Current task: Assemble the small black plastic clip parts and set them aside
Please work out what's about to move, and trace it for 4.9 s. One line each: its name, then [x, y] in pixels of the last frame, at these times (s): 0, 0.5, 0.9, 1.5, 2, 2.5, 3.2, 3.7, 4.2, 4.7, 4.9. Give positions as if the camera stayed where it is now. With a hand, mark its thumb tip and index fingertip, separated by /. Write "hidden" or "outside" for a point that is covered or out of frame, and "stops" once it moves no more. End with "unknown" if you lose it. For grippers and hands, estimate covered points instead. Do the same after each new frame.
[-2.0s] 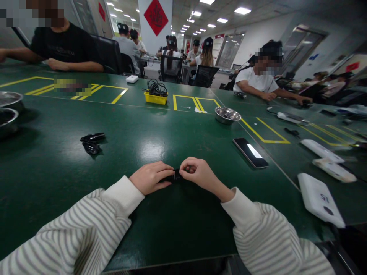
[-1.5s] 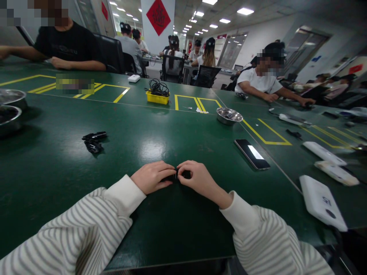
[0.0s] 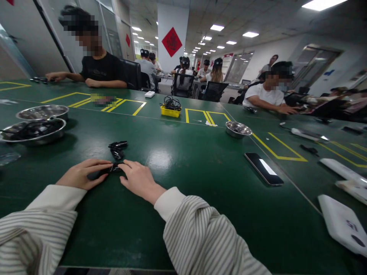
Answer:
black plastic clip: [118, 145] [118, 145] [158, 150] [186, 165] [189, 163] [187, 174] [190, 187] stops
left hand: [107, 174]/[114, 167] [118, 152]/[114, 144] [161, 164]/[159, 149] [181, 167]/[182, 157] [191, 165]/[193, 157] [186, 177]/[185, 171] [186, 191]/[194, 182] [189, 193]/[192, 183] [189, 193]/[192, 182] [189, 192]/[193, 183] [188, 192]/[196, 184]
right hand: [121, 176]/[118, 165] [156, 179]/[150, 171] [184, 174]/[179, 167] [192, 172]/[192, 159] [189, 175]/[190, 161] [195, 168]/[195, 169] [212, 180]/[211, 182] [192, 184]/[190, 184] [191, 185]/[190, 186] stops

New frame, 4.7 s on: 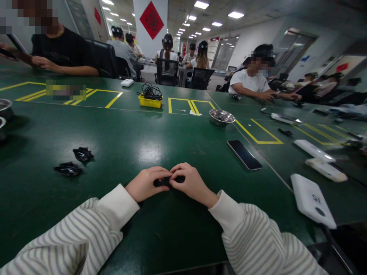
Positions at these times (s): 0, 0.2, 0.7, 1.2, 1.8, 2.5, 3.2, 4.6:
right hand: [171, 182]/[171, 183] [171, 182]/[170, 183] [179, 166]/[179, 164] [186, 171]/[185, 171] [174, 182]/[173, 183] [176, 174]/[177, 174] [187, 174]/[186, 176] [177, 180]/[177, 182]

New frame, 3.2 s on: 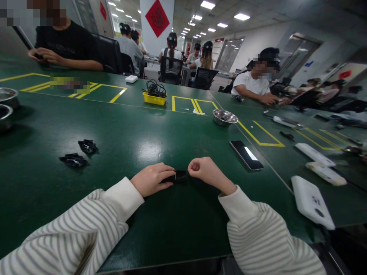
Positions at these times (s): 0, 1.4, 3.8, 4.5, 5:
black plastic clip: [175, 176] [176, 174] [232, 155] stops
black plastic clip: [88, 146] [88, 146] hidden [156, 158] [177, 169]
right hand: [190, 171]/[188, 173] [180, 176]/[180, 179] [239, 152]/[243, 153] [237, 153]/[252, 152] [177, 172]/[176, 161]

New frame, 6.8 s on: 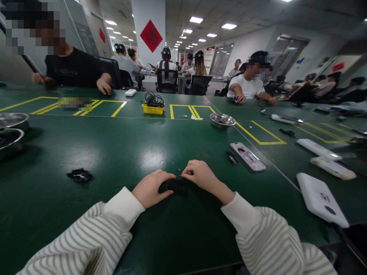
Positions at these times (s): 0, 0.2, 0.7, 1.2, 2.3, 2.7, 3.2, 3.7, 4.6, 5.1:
right hand: [183, 176]/[183, 177] [192, 176]/[190, 178] [179, 181]/[177, 182] [177, 182]/[175, 183] [178, 180]/[178, 181] [210, 176]/[212, 177] [202, 180]/[203, 181] [180, 181]/[178, 182] [180, 183]/[179, 185] [181, 170]/[182, 170]

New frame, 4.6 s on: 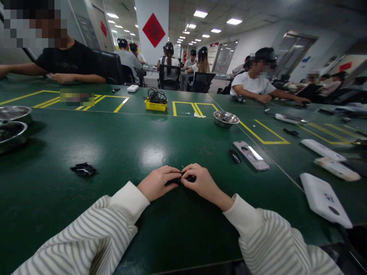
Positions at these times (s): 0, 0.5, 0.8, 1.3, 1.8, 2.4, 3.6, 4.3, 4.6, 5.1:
black plastic clip: [83, 170] [83, 170] [83, 170] [83, 170] [83, 170] [83, 170] [83, 170] [104, 164] [157, 160] [179, 168]
black plastic clip: [180, 179] [180, 178] [181, 179] [180, 177] [179, 177] [180, 176] [230, 167] [232, 164] [235, 159] [235, 159]
left hand: [177, 184]/[183, 178] [177, 185]/[183, 177] [177, 184]/[183, 177] [175, 183]/[181, 176] [174, 182]/[180, 176] [175, 182]/[180, 175] [204, 175]/[213, 164] [105, 168]/[111, 155] [160, 165]/[162, 155] [169, 173]/[176, 156]
right hand: [183, 180]/[182, 182] [184, 167]/[185, 167] [184, 166]/[184, 168] [187, 172]/[186, 174] [183, 177]/[182, 179] [184, 181]/[181, 178] [229, 171]/[232, 170] [225, 164]/[223, 164] [183, 169]/[181, 165] [182, 175]/[179, 162]

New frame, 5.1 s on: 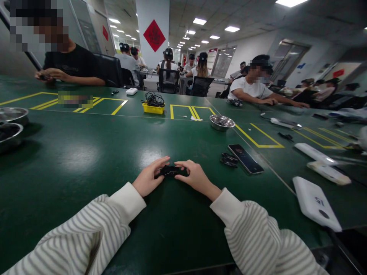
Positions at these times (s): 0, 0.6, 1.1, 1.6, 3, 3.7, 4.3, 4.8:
black plastic clip: [173, 171] [171, 170] [168, 177] [169, 182] [170, 181] [172, 182] stops
small metal pin: hidden hidden [188, 198] [188, 198] [188, 198] [189, 202] [185, 187] [176, 179]
left hand: [164, 176]/[171, 159] [170, 171]/[173, 161] [165, 183]/[168, 174] [166, 186]/[173, 175] [169, 187]/[175, 176] [169, 187]/[175, 179] [171, 188]/[178, 180] [171, 189]/[178, 181]
right hand: [176, 178]/[174, 165] [174, 179]/[173, 168] [184, 175]/[184, 175] [195, 179]/[194, 180] [173, 184]/[172, 183] [190, 204]/[188, 199] [195, 203]/[194, 203] [181, 181]/[180, 182]

